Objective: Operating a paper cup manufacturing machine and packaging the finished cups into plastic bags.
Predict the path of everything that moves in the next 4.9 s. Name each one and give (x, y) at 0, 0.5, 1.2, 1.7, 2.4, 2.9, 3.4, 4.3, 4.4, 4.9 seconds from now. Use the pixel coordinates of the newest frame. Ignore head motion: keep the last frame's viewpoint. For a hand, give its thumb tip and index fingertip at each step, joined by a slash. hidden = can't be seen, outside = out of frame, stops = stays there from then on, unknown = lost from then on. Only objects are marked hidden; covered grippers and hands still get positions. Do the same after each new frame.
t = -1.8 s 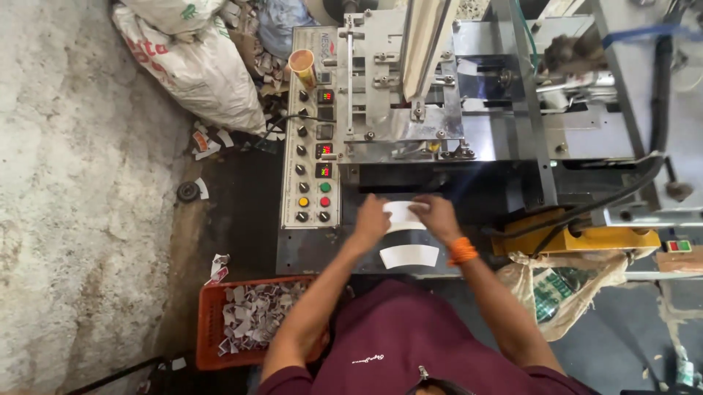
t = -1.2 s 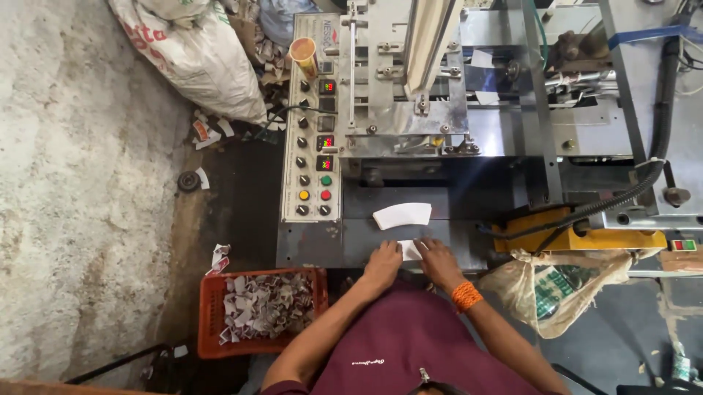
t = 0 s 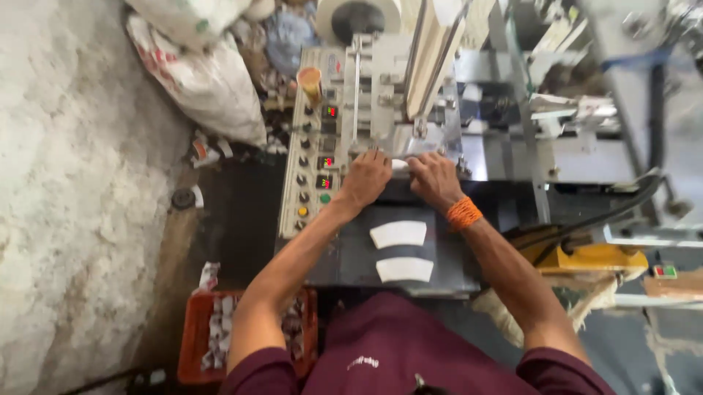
small bunch of white cup blanks: (400, 166) (396, 241) hidden hidden hidden hidden hidden hidden hidden hidden
small bunch of white cup blanks: hidden hidden (401, 283) (397, 195) (388, 179) (395, 237) hidden hidden hidden hidden
small bunch of white cup blanks: hidden hidden hidden hidden hidden hidden (402, 281) (390, 158) (390, 163) (396, 236)
left hand: (383, 174)/(383, 165) (391, 245)/(385, 233) (386, 287)/(391, 273) (379, 206)/(383, 187) (369, 182)/(369, 177) (386, 242)/(378, 237) (387, 290)/(390, 278) (370, 166)/(374, 157) (370, 171)/(373, 165) (385, 239)/(383, 235)
right hand: (416, 172)/(409, 164) (405, 236)/(410, 225) (410, 292)/(406, 270) (411, 210)/(408, 185) (408, 184)/(402, 176) (402, 232)/(411, 230) (409, 295)/(407, 272) (403, 166)/(405, 158) (406, 172)/(406, 169) (403, 231)/(408, 228)

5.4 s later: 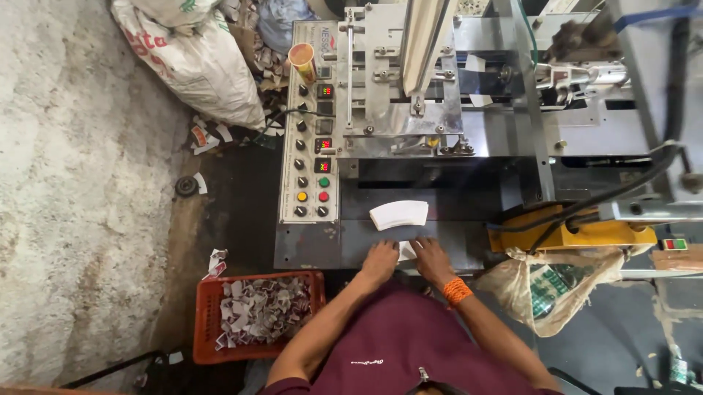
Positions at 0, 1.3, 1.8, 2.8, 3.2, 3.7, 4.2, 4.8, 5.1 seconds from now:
thin stack of white cup blanks: (397, 249) (397, 249) (397, 249) (397, 249) (397, 249) (397, 249) (397, 249) (399, 257) (375, 133)
small bunch of white cup blanks: (406, 250) (386, 148) (396, 208) hidden hidden hidden hidden hidden hidden
small bunch of white cup blanks: hidden hidden hidden (389, 140) (383, 127) (388, 187) hidden hidden hidden
left hand: (398, 264)/(396, 247) (380, 161)/(378, 142) (386, 213)/(378, 203) (366, 149)/(369, 133) (362, 138)/(366, 128) (379, 190)/(378, 179) (393, 228)/(390, 225) (386, 260)/(387, 240) (355, 141)/(364, 112)
right hand: (418, 257)/(410, 238) (410, 154)/(401, 139) (404, 202)/(414, 195) (404, 154)/(399, 127) (397, 141)/(396, 123) (401, 194)/(398, 168) (419, 223)/(429, 216) (408, 261)/(406, 238) (396, 144)/(394, 116)

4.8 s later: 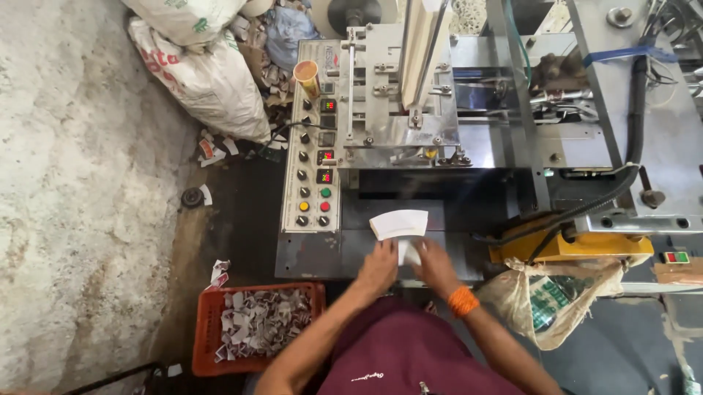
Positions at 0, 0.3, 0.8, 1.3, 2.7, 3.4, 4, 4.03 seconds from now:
thick stack of white cup blanks: (399, 224) (399, 224) (399, 224) (399, 224) (388, 247) (402, 251) (400, 257) (399, 257)
thin stack of white cup blanks: (408, 252) (387, 130) (381, 115) (375, 171) hidden hidden hidden hidden
left hand: (392, 262)/(393, 242) (365, 144)/(374, 116) (369, 139)/(373, 128) (377, 207)/(375, 188) (381, 265)/(370, 240) (404, 271)/(379, 229) (395, 278)/(373, 236) (394, 278)/(372, 236)
right hand: (414, 263)/(412, 240) (405, 147)/(403, 120) (402, 142)/(401, 125) (406, 201)/(399, 182) (402, 257)/(409, 230) (401, 273)/(433, 236) stops

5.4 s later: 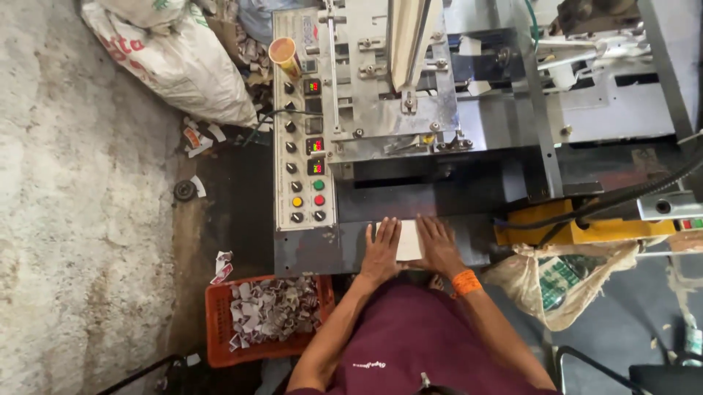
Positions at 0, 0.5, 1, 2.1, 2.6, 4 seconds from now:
thick stack of white cup blanks: (408, 240) (404, 245) (405, 230) (394, 201) stops
bundle of white cup blanks: hidden hidden hidden (402, 213) (405, 231) outside
left hand: (408, 265)/(398, 222) (405, 268)/(373, 223) (398, 237)/(375, 215) (384, 216)/(376, 200) (396, 242)/(375, 218) outside
right hand: (405, 268)/(421, 215) (408, 264)/(433, 220) (418, 238)/(420, 223) (418, 220)/(431, 201) (417, 240)/(432, 214) outside

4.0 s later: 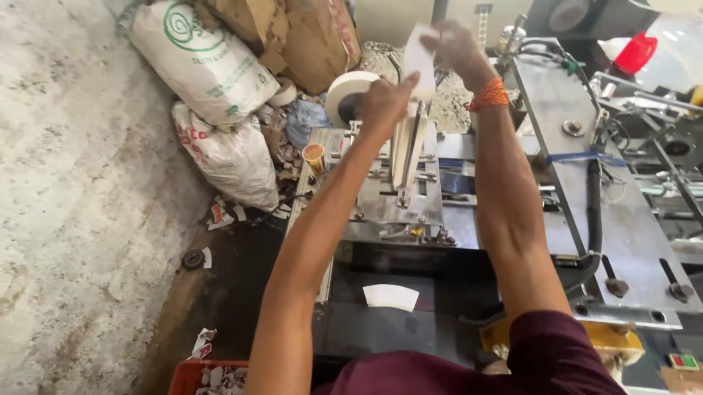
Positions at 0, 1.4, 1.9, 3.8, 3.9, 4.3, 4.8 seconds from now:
left hand: (417, 75)/(404, 103) (449, 327)/(452, 330) outside outside outside outside outside
right hand: (423, 46)/(422, 42) outside outside unknown

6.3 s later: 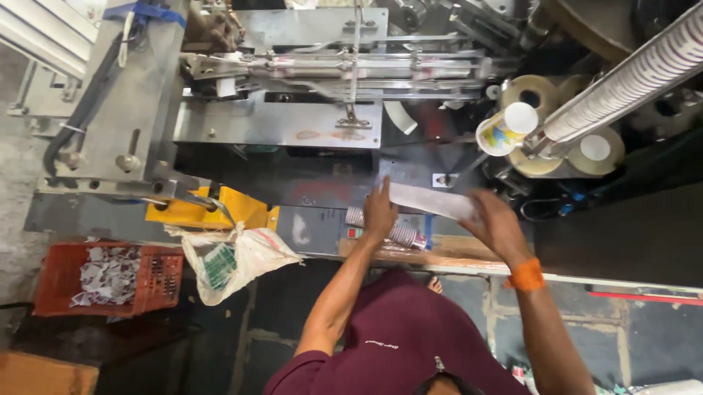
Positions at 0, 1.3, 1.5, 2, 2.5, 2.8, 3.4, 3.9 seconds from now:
long stack of paper cups: (432, 202) (359, 184) stops
short stack of paper cups: (387, 227) (407, 232) (464, 231) (498, 241) (498, 241) (498, 241) (492, 240) (487, 241)
short stack of paper cups: hidden hidden hidden hidden (676, 94) (420, 226) (434, 234) (426, 233)
left hand: (400, 208)/(389, 178) (384, 215)/(379, 217) (439, 238)/(438, 233) (417, 233)/(415, 223) (384, 241)/(384, 235) (404, 239)/(394, 213) (417, 243)/(422, 219) (416, 242)/(418, 222)
right hand: (461, 223)/(469, 194) (424, 250)/(422, 221) (488, 241)/(480, 220) (623, 77)/outside (568, 164)/(583, 139) (430, 244)/(431, 215) (484, 246)/(474, 226) (427, 243)/(427, 223)

